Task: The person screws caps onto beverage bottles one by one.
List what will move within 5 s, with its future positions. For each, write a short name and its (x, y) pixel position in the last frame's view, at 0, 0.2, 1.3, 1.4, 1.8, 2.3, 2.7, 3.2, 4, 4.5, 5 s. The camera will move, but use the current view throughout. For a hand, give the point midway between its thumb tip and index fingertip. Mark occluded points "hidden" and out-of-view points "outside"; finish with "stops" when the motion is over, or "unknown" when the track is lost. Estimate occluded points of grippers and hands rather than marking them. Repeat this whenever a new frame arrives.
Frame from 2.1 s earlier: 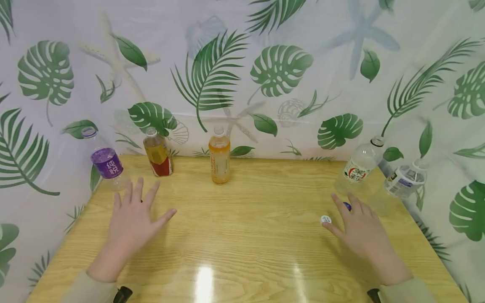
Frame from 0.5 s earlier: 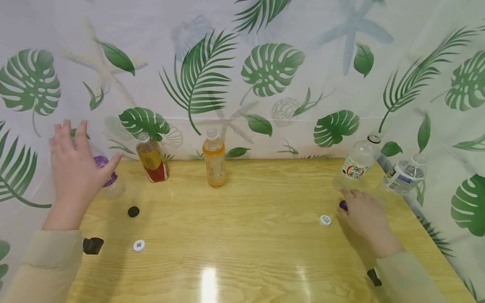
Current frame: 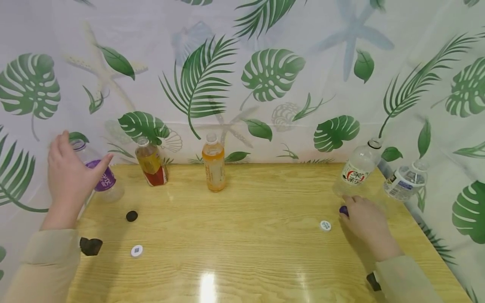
clear water bottle with purple label: (101, 175) (101, 175) (99, 174) (99, 174) (100, 174) (102, 174) (110, 173) (126, 166) (176, 168) (204, 178) (225, 189)
left hand: (109, 143) (105, 146) (112, 161) (111, 161) (111, 162) (119, 167) (127, 164) (144, 157) (195, 161) (220, 172) (242, 182)
right hand: (341, 201) (340, 202) (342, 210) stops

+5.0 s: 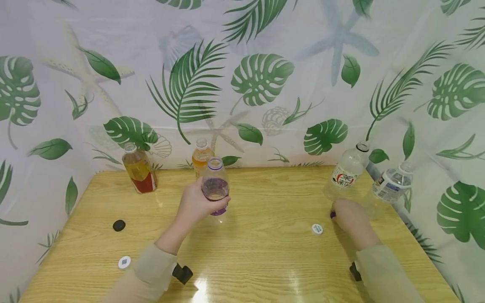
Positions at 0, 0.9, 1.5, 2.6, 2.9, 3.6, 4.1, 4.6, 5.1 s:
clear water bottle with purple label: (216, 194) (241, 208) stops
purple bottle cap: (333, 215) (333, 214) (333, 214) (333, 214) (333, 215) (328, 210) (302, 189) (280, 174) (259, 171)
left hand: (233, 187) (255, 200) stops
right hand: (334, 212) (334, 212) (333, 212) (333, 210) (334, 210) (330, 206) (307, 190) (286, 173) (267, 169)

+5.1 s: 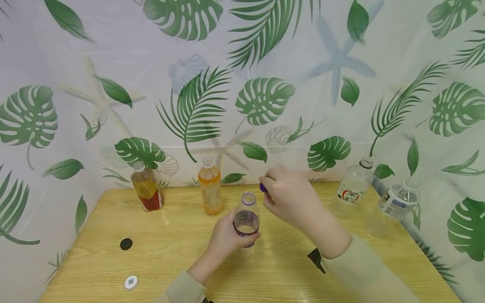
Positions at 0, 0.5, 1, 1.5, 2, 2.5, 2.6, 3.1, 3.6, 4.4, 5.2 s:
purple bottle cap: (263, 187) (251, 193) (247, 198) stops
right hand: (272, 185) (259, 189) (255, 192) (252, 195) stops

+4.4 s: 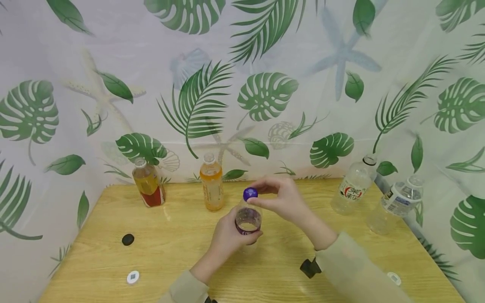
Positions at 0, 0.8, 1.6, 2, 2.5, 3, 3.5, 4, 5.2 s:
clear water bottle with purple label: (248, 224) (247, 225) (247, 225) (248, 225) (248, 225) (234, 223) (217, 216) (203, 212) (192, 213)
purple bottle cap: (250, 194) (249, 195) (251, 196) (251, 197) (252, 199) (236, 197) (215, 188) (200, 185) (186, 183)
left hand: (262, 214) (262, 214) (261, 213) (260, 215) (259, 220) (246, 217) (229, 210) (218, 208) (206, 208)
right hand: (255, 191) (253, 191) (255, 193) (256, 200) (256, 211) (243, 210) (227, 202) (216, 199) (206, 196)

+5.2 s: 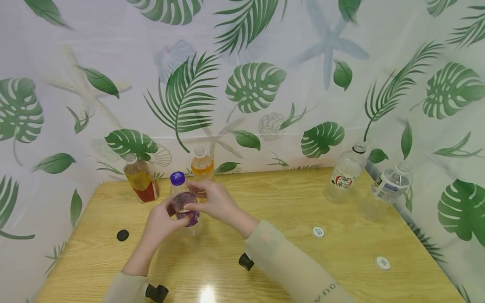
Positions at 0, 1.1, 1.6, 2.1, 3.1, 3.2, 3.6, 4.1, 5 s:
left hand: (199, 202) (196, 203) (196, 203) (197, 203) (196, 201) (195, 201) (191, 199) (184, 190) (166, 161)
right hand: (198, 191) (196, 192) (197, 192) (197, 192) (197, 193) (197, 192) (201, 190) (209, 181) (242, 165)

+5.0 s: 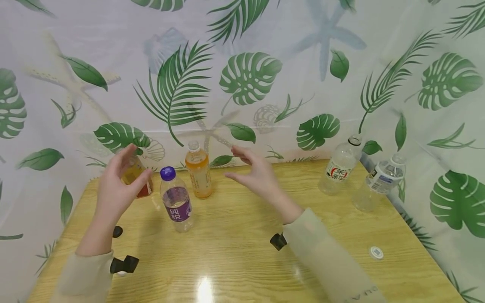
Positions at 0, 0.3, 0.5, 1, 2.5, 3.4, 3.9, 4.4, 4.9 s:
iced tea bottle with red and yellow label: (136, 176) (136, 176) (136, 176) (136, 176) (135, 175) (135, 177) (133, 173) (134, 154) (141, 124)
left hand: (159, 157) (148, 151) (143, 151) (134, 156) (150, 165) (152, 167) (151, 165) (151, 146) (161, 120)
right hand: (238, 160) (247, 161) (256, 163) (278, 172) (311, 220) stops

